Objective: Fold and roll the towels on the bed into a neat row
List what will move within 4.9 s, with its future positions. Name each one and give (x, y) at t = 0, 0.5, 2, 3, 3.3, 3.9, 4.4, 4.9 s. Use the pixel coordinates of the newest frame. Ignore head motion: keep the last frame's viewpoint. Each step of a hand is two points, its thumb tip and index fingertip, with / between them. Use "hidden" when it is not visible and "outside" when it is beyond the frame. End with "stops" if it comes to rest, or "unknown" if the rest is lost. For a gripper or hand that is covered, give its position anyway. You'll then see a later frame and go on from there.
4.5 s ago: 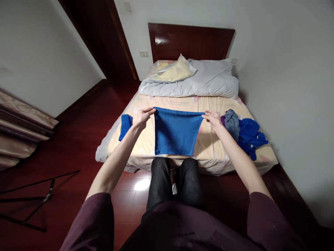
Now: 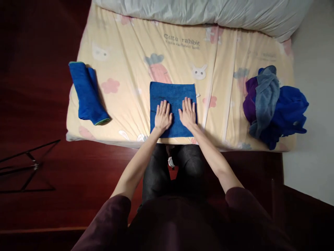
teal-blue towel: (174, 110) (174, 110) (175, 112) (173, 120) (173, 120) (173, 118) (173, 120) (173, 120)
left hand: (170, 114)/(167, 103) (163, 131)/(159, 120) (152, 141)/(151, 133) (148, 144)/(151, 140) (150, 144)/(155, 139) (148, 140)/(151, 135) (149, 137)/(149, 136) (148, 136)/(149, 136)
right hand: (180, 111)/(183, 101) (182, 125)/(187, 116) (199, 143)/(200, 135) (195, 145)/(192, 142) (195, 145)/(191, 141) (197, 142)/(193, 137) (195, 138)/(194, 138) (195, 138)/(194, 137)

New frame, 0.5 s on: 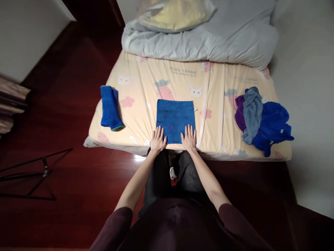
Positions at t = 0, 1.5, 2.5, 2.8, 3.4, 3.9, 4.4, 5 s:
teal-blue towel: (176, 121) (177, 122) (175, 129) stops
left hand: (166, 137)/(163, 128) (157, 146)/(156, 139) (153, 149)/(156, 145) (155, 149)/(159, 144) (153, 145)/(156, 141) (154, 142)/(154, 142) stops
right hand: (182, 133)/(187, 125) (197, 149)/(198, 141) (194, 150)/(191, 148) (194, 150)/(190, 147) (196, 147)/(193, 143) (194, 144)/(193, 145) stops

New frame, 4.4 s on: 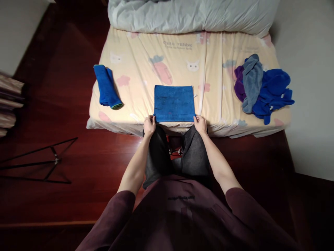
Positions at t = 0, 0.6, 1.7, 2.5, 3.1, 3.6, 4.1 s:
left hand: (154, 116)/(155, 118) (154, 116)/(155, 118) (161, 123)/(163, 114) (155, 121)/(159, 115) (156, 116)/(156, 115) stops
right hand: (194, 117)/(193, 118) (194, 116)/(194, 118) (190, 122)/(187, 115) (195, 118)/(190, 115) (194, 115)/(193, 114) stops

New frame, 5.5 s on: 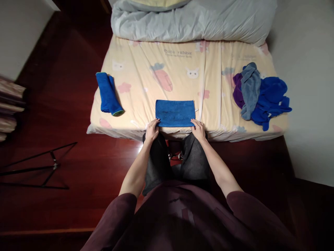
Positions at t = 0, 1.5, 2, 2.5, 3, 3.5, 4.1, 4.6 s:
teal-blue towel: (175, 114) (175, 119) (175, 118) (175, 118) (175, 117) (175, 121) stops
left hand: (157, 128)/(162, 121) (156, 121)/(157, 119) (157, 124)/(160, 122) (164, 127)/(163, 120) (157, 127)/(161, 120) (156, 122)/(155, 118) (155, 119)/(156, 117) (156, 118)/(156, 117)

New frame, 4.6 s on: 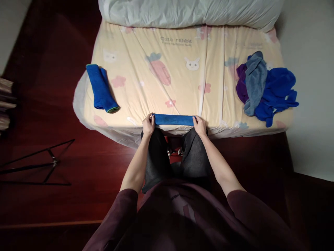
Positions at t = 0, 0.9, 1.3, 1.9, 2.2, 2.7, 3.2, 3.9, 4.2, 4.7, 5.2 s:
teal-blue towel: (174, 120) (175, 120) (177, 117) (176, 112) (144, 99) (92, 95) (103, 96) (95, 95) (96, 95) (101, 96) (107, 95)
left hand: (154, 115)/(154, 113) (163, 117)/(161, 123) unknown
right hand: (194, 117)/(192, 117) (196, 120)/(195, 120) (195, 121)/(197, 114) (164, 107)/(169, 102) (121, 98)/(135, 87) (42, 93)/(61, 79) unknown

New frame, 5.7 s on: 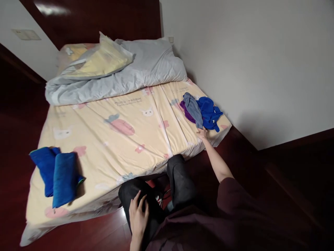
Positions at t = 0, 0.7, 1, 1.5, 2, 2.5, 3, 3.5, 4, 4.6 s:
grey-blue towel: (194, 110) (181, 129) (172, 155) (170, 170) (157, 179) (166, 190) outside (158, 240) outside outside
left hand: (146, 201)/(147, 195) (157, 189)/(155, 184) (162, 183)/(164, 179) (160, 207)/(160, 202) (136, 229)/(138, 221) outside outside outside outside unknown
right hand: (197, 133)/(197, 129) (175, 160)/(171, 156) (168, 207)/(163, 204) (170, 228)/(166, 230) (163, 221)/(161, 222) (158, 211)/(144, 207) outside outside outside/(145, 241) (129, 247)/(137, 231)

